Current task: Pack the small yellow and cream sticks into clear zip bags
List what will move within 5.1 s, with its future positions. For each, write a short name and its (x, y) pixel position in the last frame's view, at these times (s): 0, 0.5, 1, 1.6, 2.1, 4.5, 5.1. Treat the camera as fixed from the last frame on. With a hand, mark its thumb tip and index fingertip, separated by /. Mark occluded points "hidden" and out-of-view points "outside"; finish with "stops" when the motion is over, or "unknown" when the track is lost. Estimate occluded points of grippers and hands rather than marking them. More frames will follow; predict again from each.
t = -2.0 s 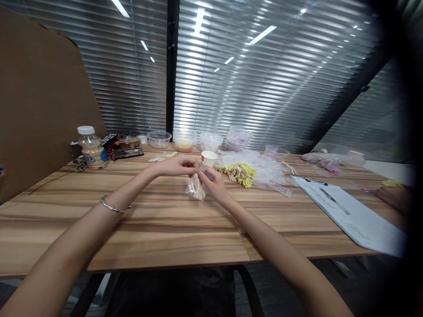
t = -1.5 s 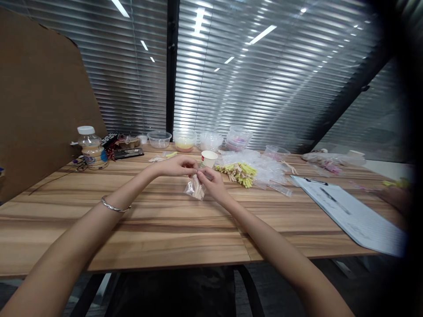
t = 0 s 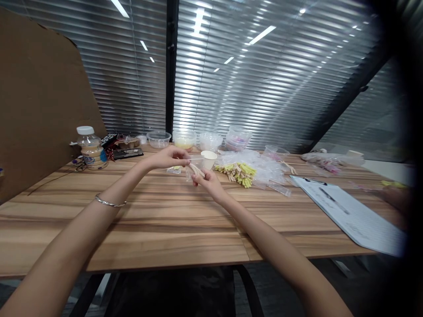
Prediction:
clear zip bag of cream sticks: (195, 171) (194, 172) (190, 167) (172, 163) (171, 164) (171, 164) hidden
bunch of yellow sticks: hidden hidden hidden hidden hidden (284, 161) (219, 164)
clear zip bag: hidden hidden hidden hidden hidden (268, 150) (202, 163)
left hand: (190, 163)/(190, 165) (191, 165)/(188, 166) (185, 162)/(189, 155) (166, 167)/(165, 163) (167, 167)/(164, 167) (170, 164)/(166, 165) (202, 173)/(207, 153)
right hand: (195, 175)/(194, 177) (196, 173)/(194, 179) (197, 173)/(194, 175) (229, 159)/(225, 153) (236, 171)/(236, 167) (276, 156)/(281, 152) (210, 164)/(210, 163)

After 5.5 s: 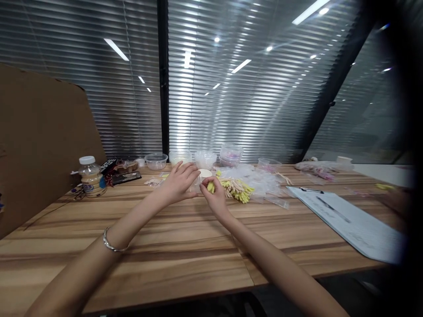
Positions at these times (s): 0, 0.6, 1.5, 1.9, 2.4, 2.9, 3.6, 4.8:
bunch of yellow sticks: (212, 185) (210, 186) (206, 188) (204, 190) (199, 192) (206, 178) (202, 185) (197, 189)
clear zip bag: (196, 185) (197, 188) (192, 184) (189, 184) (187, 184) (189, 189) (188, 192) (188, 192)
left hand: (199, 194)/(203, 172) (197, 192)/(205, 176) (187, 187)/(193, 170) (187, 187)/(194, 170) (189, 188)/(195, 171) (190, 195)/(198, 177) stops
right hand: (204, 185)/(205, 184) (203, 187)/(203, 187) (200, 191)/(197, 188) (198, 193)/(194, 189) (192, 201)/(189, 186) (201, 189)/(195, 182) (199, 188)/(203, 182) (198, 189)/(197, 187)

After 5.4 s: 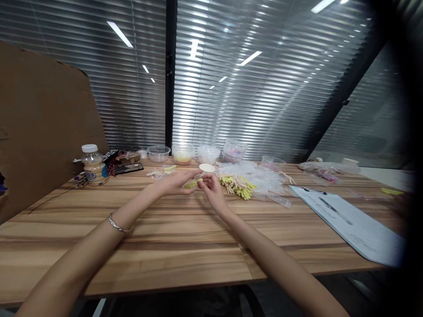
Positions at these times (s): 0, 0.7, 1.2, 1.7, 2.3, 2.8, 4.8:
bunch of yellow sticks: (194, 184) (190, 186) (191, 185) (192, 185) (190, 184) (191, 187) (179, 206)
clear zip bag: (190, 186) (189, 187) (190, 186) (191, 187) (190, 187) (189, 191) (180, 209)
left hand: (193, 191)/(203, 172) (193, 192)/(203, 172) (195, 191)/(203, 171) (196, 191)/(203, 171) (197, 191)/(204, 171) (199, 192)/(201, 172) (182, 193)/(187, 193)
right hand: (202, 182)/(203, 178) (199, 183)/(202, 184) (201, 182)/(204, 184) (202, 181)/(205, 184) (201, 182)/(204, 185) (199, 184)/(201, 185) (190, 193)/(185, 192)

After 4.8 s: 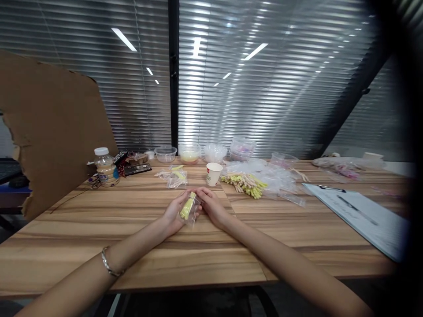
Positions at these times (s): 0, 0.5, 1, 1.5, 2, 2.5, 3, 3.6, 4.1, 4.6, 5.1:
bunch of yellow sticks: (188, 206) (191, 214) (188, 212) (189, 210) (186, 211) (185, 214) (185, 217) (189, 219) (192, 215) (195, 211) (192, 209)
clear zip bag: (189, 209) (189, 217) (188, 213) (188, 211) (187, 212) (185, 215) (185, 217) (188, 219) (192, 216) (193, 210) (190, 207)
left hand: (190, 193)/(196, 192) (193, 196)/(200, 193) (190, 192)/(197, 190) (190, 192)/(197, 191) (189, 192)/(197, 192) (189, 192)/(195, 187) (190, 193)/(196, 188) (194, 196)/(197, 188) (194, 201)/(196, 193) (195, 198)/(193, 195) (192, 197)/(189, 194)
right hand: (198, 192)/(193, 192) (196, 199)/(197, 198) (195, 196)/(189, 196) (196, 196)/(194, 193) (192, 199)/(188, 198) (191, 207)/(186, 198) (192, 207)/(187, 204) (193, 208)/(188, 207) (192, 204)/(189, 204) (195, 198)/(191, 197) (197, 194)/(197, 195)

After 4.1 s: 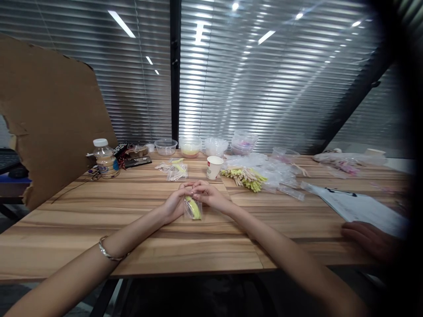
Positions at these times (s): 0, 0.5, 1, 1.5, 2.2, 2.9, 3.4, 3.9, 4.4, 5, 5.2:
clear zip bag: (193, 208) (193, 202) (191, 199) (193, 197) (192, 198) (190, 200) (190, 201) stops
left hand: (195, 193)/(196, 185) (196, 191)/(193, 188) (193, 189)/(189, 186) (194, 188)/(195, 186) (195, 187)/(196, 187) (195, 187)/(196, 188) (195, 188)/(195, 190) (196, 189)/(197, 190) (189, 186)/(192, 190) stops
right hand: (193, 196)/(190, 196) (195, 190)/(192, 190) (198, 187)/(197, 187) (199, 185)/(200, 190) (198, 186)/(197, 192) stops

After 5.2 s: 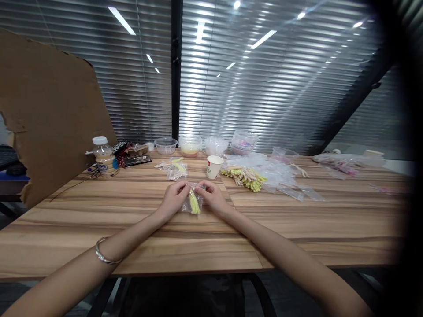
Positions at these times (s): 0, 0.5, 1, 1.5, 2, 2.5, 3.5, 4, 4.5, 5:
bunch of yellow sticks: (194, 203) (197, 207) (197, 206) (195, 196) (196, 194) (195, 185) (196, 187) (196, 193) (196, 185) (193, 180)
clear zip bag: (193, 201) (195, 205) (195, 203) (193, 194) (195, 192) (194, 185) (193, 187) (192, 193) (193, 184) (191, 181)
left hand: (191, 185)/(193, 191) (195, 190)/(193, 195) (195, 188)/(191, 194) (189, 181)/(188, 187) (189, 181)/(190, 185) (189, 181)/(190, 183) (188, 182)/(188, 186) (186, 186)/(186, 189) (193, 185)/(193, 184) (195, 187)/(193, 192)
right hand: (196, 188)/(197, 192) (195, 190)/(195, 194) (195, 189)/(197, 193) (200, 184)/(201, 187) (202, 181)/(201, 184) (196, 185)/(193, 182) (194, 191)/(190, 184) (191, 196)/(188, 192) (196, 187)/(192, 185) (197, 185)/(197, 186)

